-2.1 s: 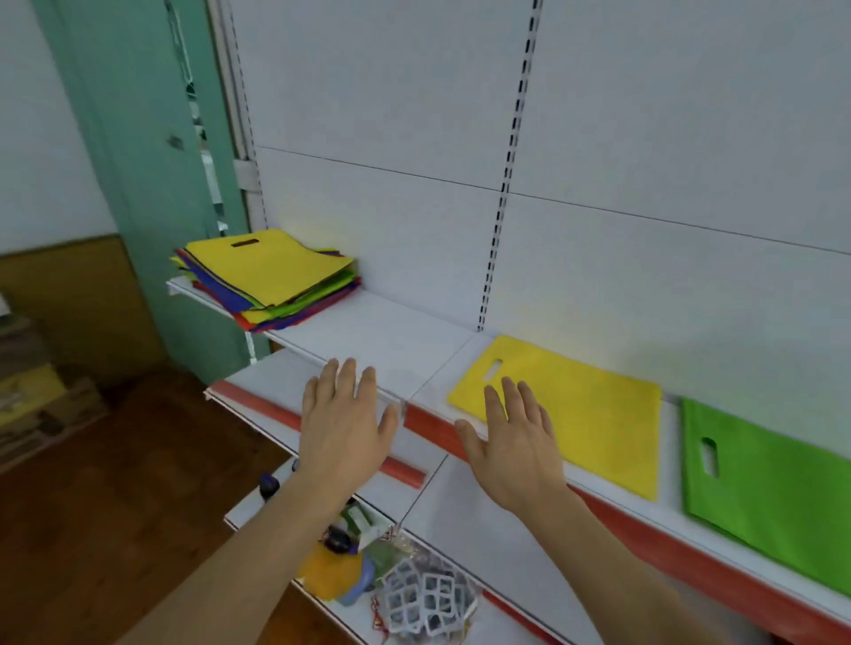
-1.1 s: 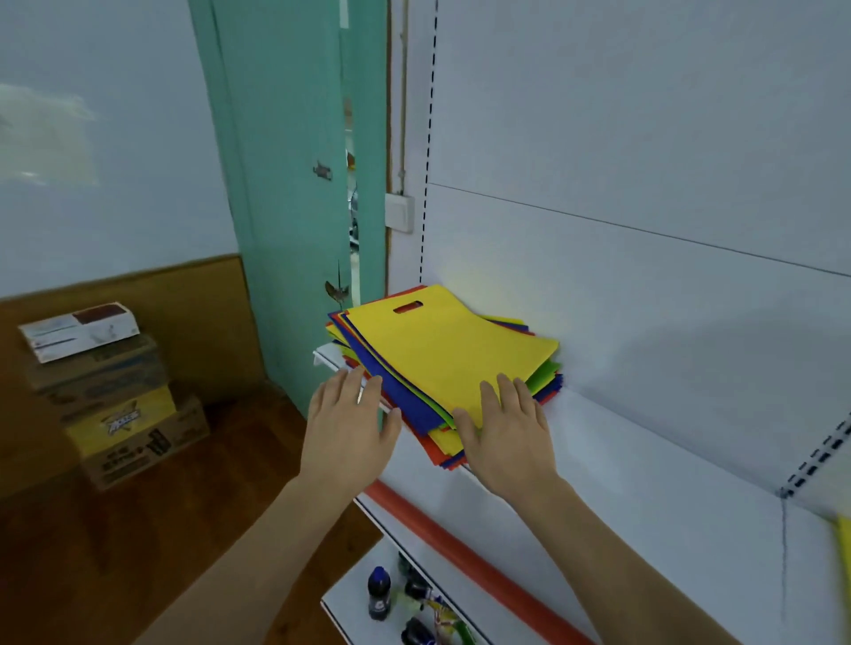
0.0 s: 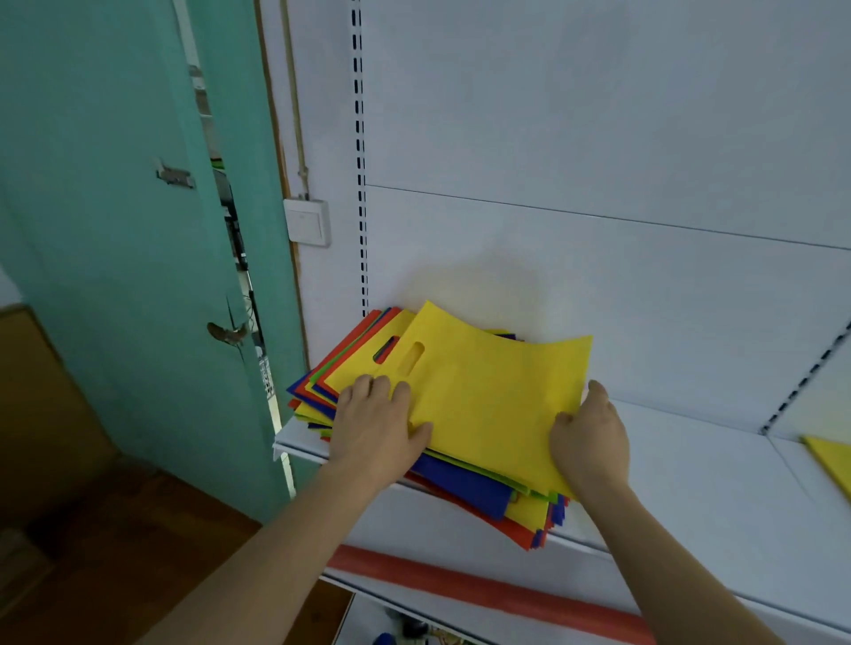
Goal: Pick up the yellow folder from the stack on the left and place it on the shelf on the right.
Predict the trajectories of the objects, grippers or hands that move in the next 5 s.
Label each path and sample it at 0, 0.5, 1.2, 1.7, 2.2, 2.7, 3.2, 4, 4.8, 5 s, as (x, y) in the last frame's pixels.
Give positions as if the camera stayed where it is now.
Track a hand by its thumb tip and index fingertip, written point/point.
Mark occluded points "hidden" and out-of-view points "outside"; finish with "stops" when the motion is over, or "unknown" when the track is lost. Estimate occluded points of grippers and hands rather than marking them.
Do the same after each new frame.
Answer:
yellow bag-like folder: (489, 396) (494, 405) (545, 350) (557, 346) (811, 484) outside outside outside outside outside
left hand: (432, 422)/(403, 392) (430, 419)/(409, 379) (422, 341)/(425, 321) (432, 334)/(440, 323) (627, 420)/(637, 407) outside outside outside/(839, 529) outside/(808, 492) (810, 535)/(749, 482)
right hand: (572, 422)/(585, 394) (575, 434)/(571, 431) (627, 395)/(630, 396) (657, 444)/(668, 412) outside outside outside outside outside outside

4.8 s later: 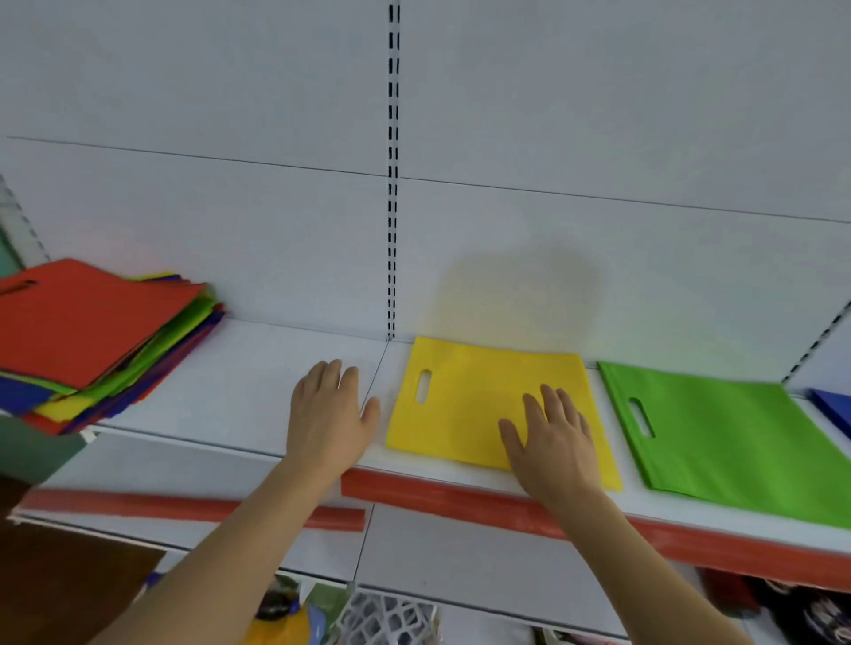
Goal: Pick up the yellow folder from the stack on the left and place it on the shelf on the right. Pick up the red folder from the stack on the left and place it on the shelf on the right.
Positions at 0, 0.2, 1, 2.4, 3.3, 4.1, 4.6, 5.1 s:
red bag-like folder: (86, 317) (86, 317) (86, 317) (76, 325) (84, 294) (320, 421) (684, 621) outside
left hand: (372, 400)/(349, 374) (304, 400)/(283, 369) outside (27, 354)/(31, 322) (47, 296)/(61, 281) (245, 358)/(245, 330) (512, 456)/(526, 431) outside
right hand: (505, 425)/(528, 399) (428, 415)/(455, 386) (89, 366)/(138, 339) (162, 359)/(165, 361) (150, 338)/(141, 330) (421, 596)/(474, 562) outside outside

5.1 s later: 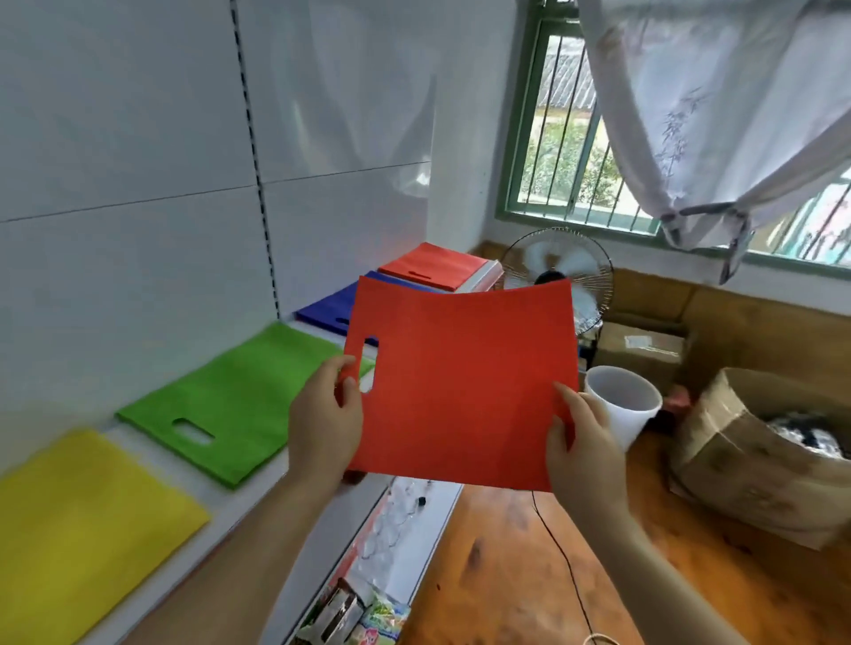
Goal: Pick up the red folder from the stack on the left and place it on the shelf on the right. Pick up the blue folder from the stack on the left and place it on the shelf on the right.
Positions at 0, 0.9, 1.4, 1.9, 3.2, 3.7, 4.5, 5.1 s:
red bag-like folder: (461, 386) (510, 280) (462, 254) (450, 259) (476, 248) hidden hidden hidden
left hand: (349, 381)/(354, 363) (447, 285)/(445, 274) (420, 269)/(415, 264) (418, 276)/(413, 284) (435, 311)/(407, 312) (427, 435)/(388, 463) unknown
right hand: (563, 424)/(561, 389) (560, 307)/(558, 284) (507, 258)/(497, 245) (467, 261)/(456, 256) (449, 290)/(428, 279) (423, 383)/(376, 372) outside unknown

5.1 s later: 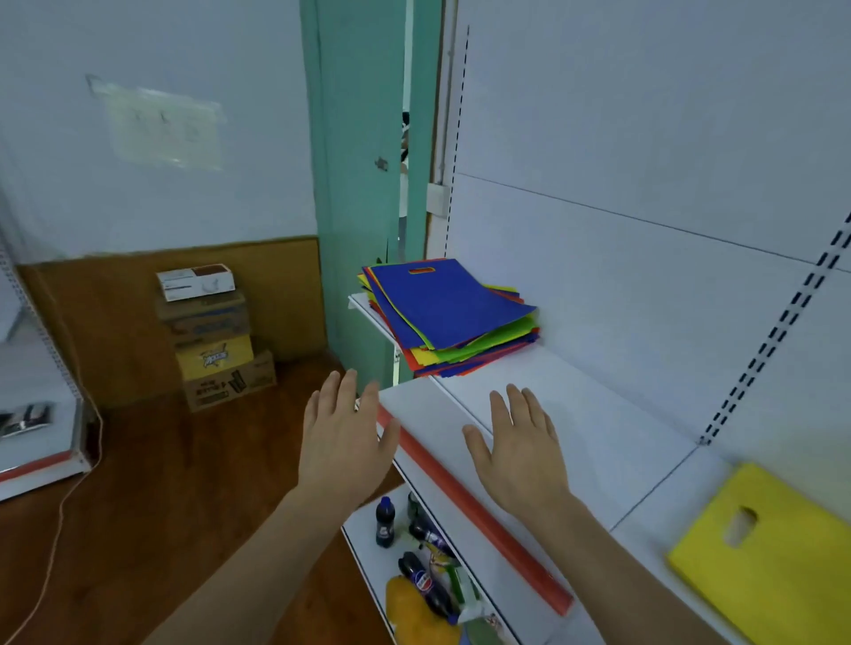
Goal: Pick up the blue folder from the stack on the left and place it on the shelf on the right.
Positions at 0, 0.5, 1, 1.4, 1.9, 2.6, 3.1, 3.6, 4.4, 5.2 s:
blue bag-like folder: (449, 301) (449, 301) (451, 308) (466, 321) (473, 322) (477, 320) (506, 286) (535, 319) outside hidden
left hand: (396, 413)/(375, 379) (398, 311)/(387, 289) (411, 293)/(410, 275) (419, 308)/(420, 296) (426, 306)/(425, 287) (427, 297)/(435, 277) (438, 260)/(445, 251) (466, 270)/(466, 277) outside unknown
right hand: (471, 427)/(498, 395) (441, 323)/(469, 311) (436, 316)/(466, 314) (469, 327)/(495, 342) (504, 340)/(518, 332) (501, 341)/(495, 332) (506, 319)/(509, 310) (534, 378)/(532, 356) unknown

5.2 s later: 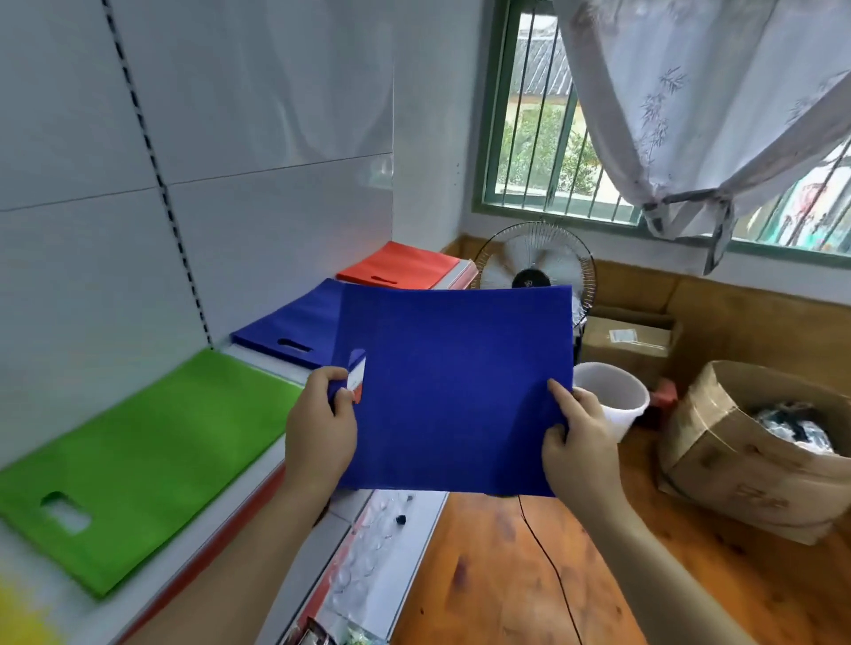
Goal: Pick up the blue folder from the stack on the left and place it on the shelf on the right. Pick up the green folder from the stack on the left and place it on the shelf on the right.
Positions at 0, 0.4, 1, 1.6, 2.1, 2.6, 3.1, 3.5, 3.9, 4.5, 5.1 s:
blue bag-like folder: (455, 388) (432, 322) (342, 323) (317, 343) (316, 336) stops
left hand: (341, 394)/(347, 381) (358, 332)/(356, 324) (296, 336)/(284, 330) (301, 349)/(288, 365) (310, 343)/(276, 347) (282, 409)/(223, 422) outside unknown
right hand: (563, 431)/(556, 388) (517, 326)/(509, 304) (408, 289)/(392, 277) (369, 309)/(362, 301) (365, 304)/(354, 292) (326, 353)/(301, 328) (156, 614)/(95, 575) unknown

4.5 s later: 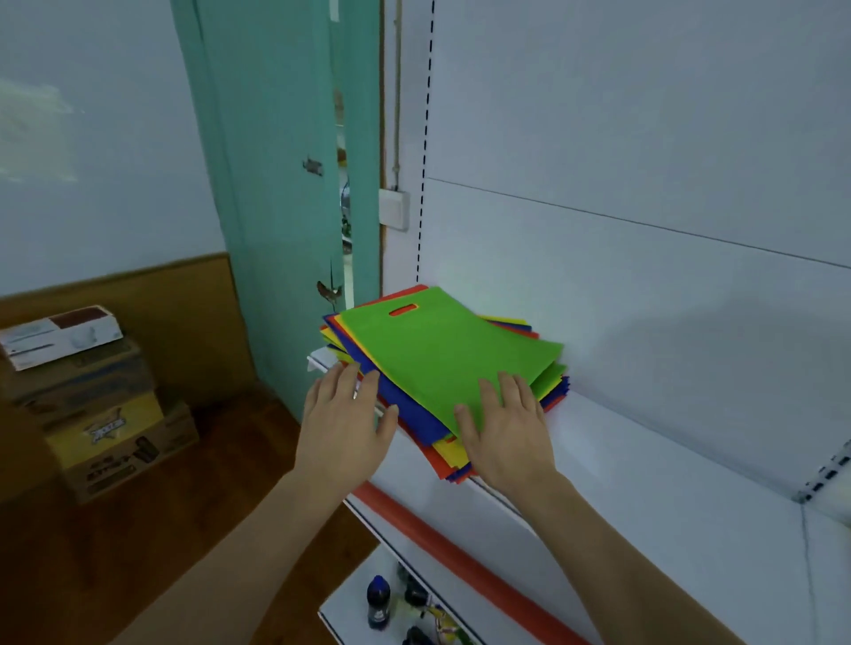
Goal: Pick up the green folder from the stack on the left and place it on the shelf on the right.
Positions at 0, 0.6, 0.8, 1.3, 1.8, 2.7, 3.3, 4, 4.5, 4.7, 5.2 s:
green bag-like folder: (449, 351) (451, 353) (468, 364) (466, 366) (477, 372) (692, 506) hidden hidden outside outside outside
left hand: (393, 407)/(374, 374) (411, 354)/(391, 325) (414, 363)/(407, 351) (409, 362)/(395, 326) (416, 363)/(414, 328) (542, 412)/(565, 397) outside outside outside outside outside
right hand: (461, 411)/(487, 387) (459, 383)/(482, 372) (485, 391)/(522, 408) (512, 417)/(513, 421) (538, 432)/(539, 426) outside unknown

